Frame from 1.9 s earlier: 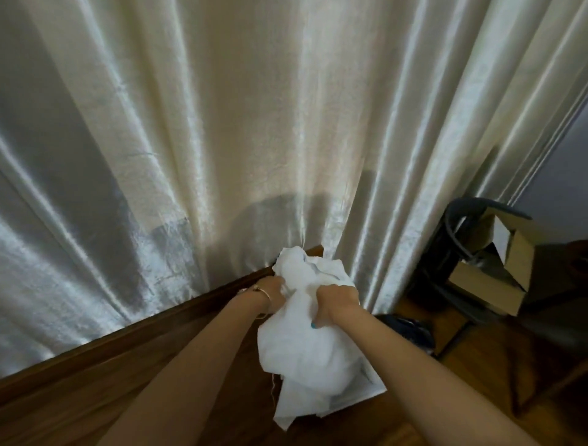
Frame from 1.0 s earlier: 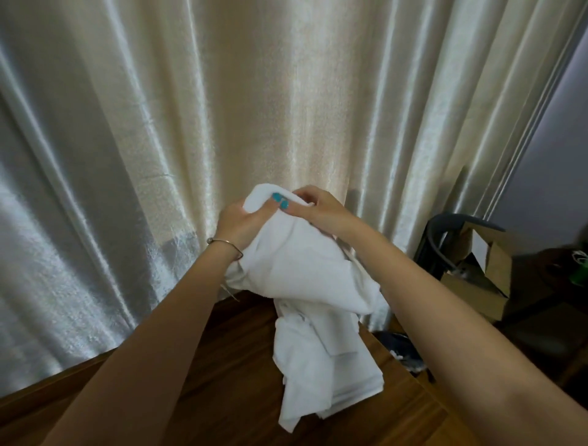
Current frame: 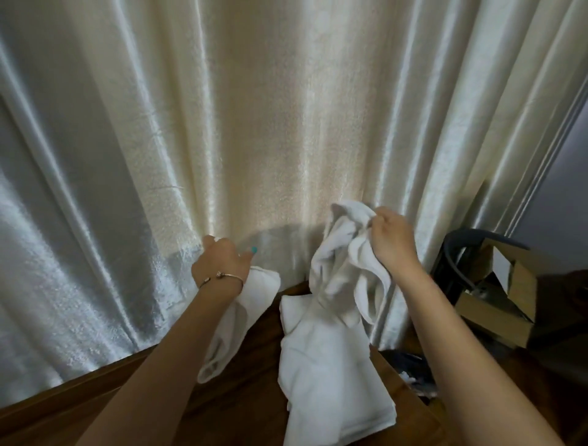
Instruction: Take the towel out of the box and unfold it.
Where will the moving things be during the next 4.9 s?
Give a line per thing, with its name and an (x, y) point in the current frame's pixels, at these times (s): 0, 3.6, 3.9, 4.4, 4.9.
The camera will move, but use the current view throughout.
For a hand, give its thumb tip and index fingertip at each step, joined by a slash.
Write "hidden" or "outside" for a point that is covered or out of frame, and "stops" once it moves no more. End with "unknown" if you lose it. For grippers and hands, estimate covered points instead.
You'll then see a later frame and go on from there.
white towel: (241, 313) outside outside outside outside
crumpled white towel: (345, 285) outside outside stops
left hand: (249, 245)/(231, 257) outside outside outside outside
right hand: (380, 218)/(372, 230) outside outside outside outside

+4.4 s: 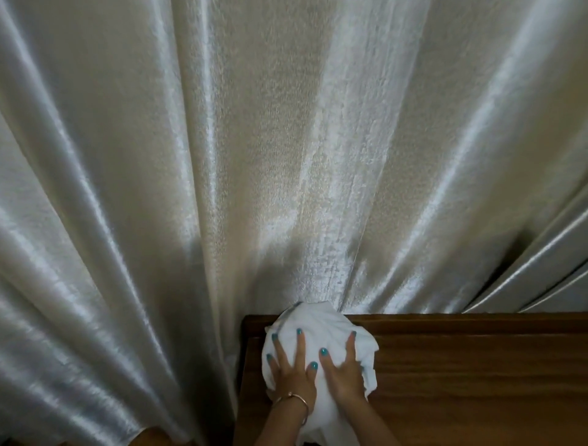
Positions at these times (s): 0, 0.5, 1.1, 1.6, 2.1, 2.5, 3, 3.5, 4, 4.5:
white towel: (320, 345) (309, 380) (334, 362) (423, 414) (506, 441) outside outside outside outside outside
crumpled white towel: (355, 332) (355, 332) (355, 332) (311, 387) (318, 385) stops
left hand: (312, 358)/(294, 330) (283, 348)/(267, 337) (305, 337)/(296, 341) (321, 376)/(322, 352) (459, 348)/(458, 302) outside outside outside outside (439, 356)/(431, 344)
right hand: (317, 353)/(348, 332) (311, 351)/(337, 326) (284, 399)/(304, 350) (401, 333)/(385, 297) (487, 304)/(523, 312) outside outside unknown

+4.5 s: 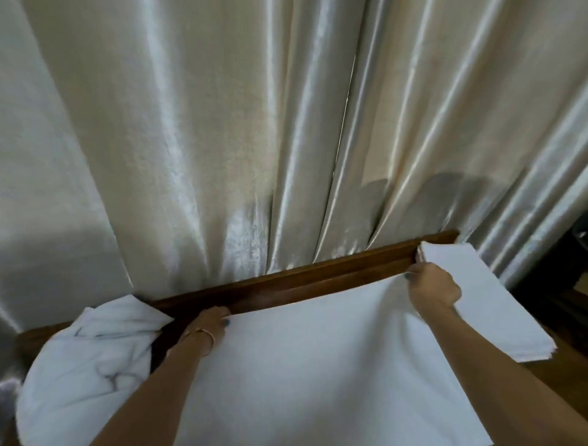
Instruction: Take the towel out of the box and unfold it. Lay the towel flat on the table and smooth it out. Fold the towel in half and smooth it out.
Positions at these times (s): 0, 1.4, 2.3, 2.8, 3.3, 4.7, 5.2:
white towel: (322, 372) (316, 367) (325, 367) (326, 359) (319, 360) (284, 380) (261, 384)
left hand: (227, 318)/(227, 308) (259, 342)/(222, 325) (239, 329)/(202, 322) (305, 350)/(281, 327) (326, 325)/(300, 309) (265, 296)/(273, 291) (200, 331)/(205, 339)
right hand: (413, 274)/(407, 272) (351, 299)/(375, 283) (382, 303)/(394, 288) (398, 333)/(406, 309) (441, 333)/(446, 317) (277, 344)/(278, 329) (209, 397)/(212, 374)

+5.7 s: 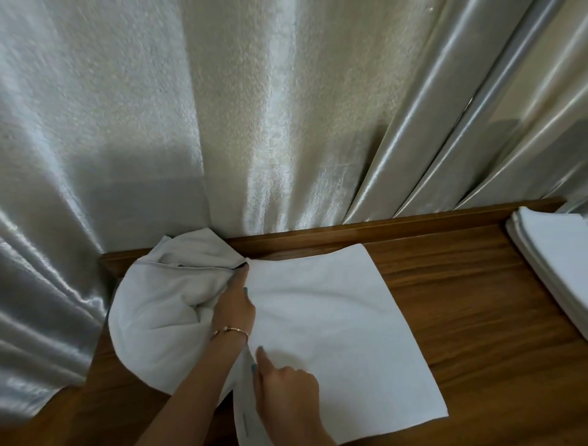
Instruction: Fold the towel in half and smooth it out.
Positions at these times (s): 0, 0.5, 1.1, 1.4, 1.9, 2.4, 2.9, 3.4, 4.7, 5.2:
white towel: (331, 345) (323, 349) (393, 324) (434, 316) (458, 320) (453, 320) (439, 322) (433, 324) (417, 319) (407, 306)
left hand: (240, 290)/(244, 262) (259, 304)/(254, 278) (433, 328)/(396, 284) (475, 315)/(433, 274) (372, 270)/(345, 263) (368, 253)/(359, 259) (340, 261)/(339, 251) (335, 267)/(334, 257) (439, 257)/(431, 248) (460, 265)/(429, 238)
right hand: (248, 417)/(256, 380) (355, 314)/(368, 288) (440, 316)/(450, 288) (480, 302)/(490, 275) (408, 387)/(417, 356) (446, 361)/(436, 356) (407, 367)/(394, 355) (395, 378)/(376, 347) (471, 289)/(479, 272) (507, 329)/(506, 322)

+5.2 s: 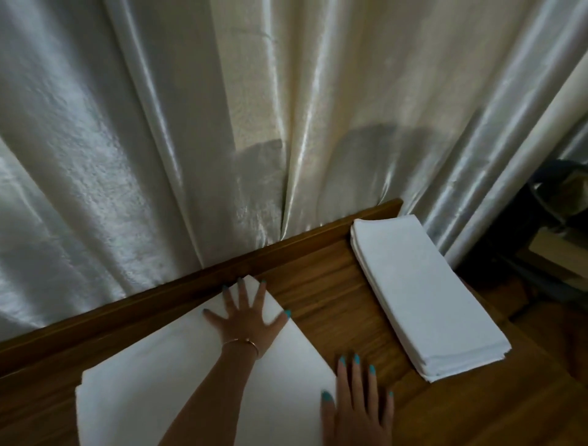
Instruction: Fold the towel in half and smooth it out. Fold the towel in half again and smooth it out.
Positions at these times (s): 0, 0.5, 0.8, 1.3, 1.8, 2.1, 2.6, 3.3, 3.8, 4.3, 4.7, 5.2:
white towel: (216, 386) (223, 391) (248, 390) (99, 345) hidden hidden hidden hidden hidden hidden hidden hidden
left hand: (286, 309)/(260, 278) (256, 322)/(274, 294) (236, 295)/(236, 283) outside outside outside unknown
right hand: (329, 385)/(341, 366) (318, 375)/(335, 347) (326, 337)/(334, 335) (280, 198)/(297, 216) outside outside unknown

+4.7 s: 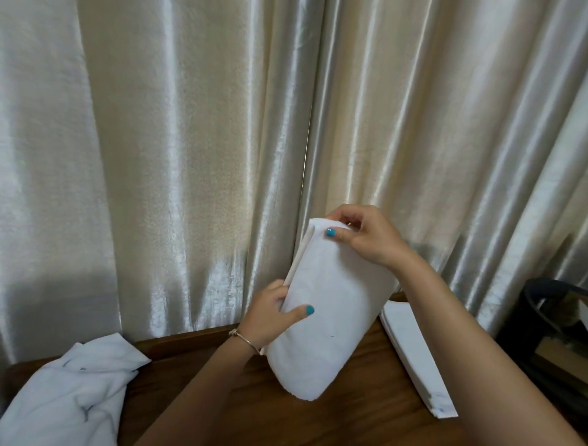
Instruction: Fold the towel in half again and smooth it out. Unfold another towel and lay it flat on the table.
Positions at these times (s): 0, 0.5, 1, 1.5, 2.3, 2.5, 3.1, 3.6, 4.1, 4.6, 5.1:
white towel: (329, 308) (324, 312) (329, 319) (312, 343) (270, 388) (268, 392) (261, 387) (265, 383) (275, 370) stops
crumpled white towel: (72, 394) (72, 394) (72, 394) (72, 394) (72, 394) (72, 394) (72, 394) (72, 394) (72, 394) (107, 422) (103, 371)
left hand: (310, 307)/(307, 294) (292, 326)/(279, 338) (272, 333)/(268, 327) (250, 360)/(243, 357) (212, 371)/(208, 356) (260, 368)/(246, 346) (259, 368)/(242, 344) (258, 365)/(244, 348) (118, 420)/(106, 381) (39, 442)/(9, 403) (20, 440)/(8, 376)
right hand: (324, 230)/(325, 228) (338, 237)/(338, 236) (364, 242)/(363, 245) (364, 291)/(362, 296) (291, 354)/(300, 335) (279, 362)/(289, 340) (273, 357)/(284, 334) (275, 356)/(281, 337) (150, 376)/(150, 351) (51, 405)/(78, 375) (52, 289)/(33, 291)

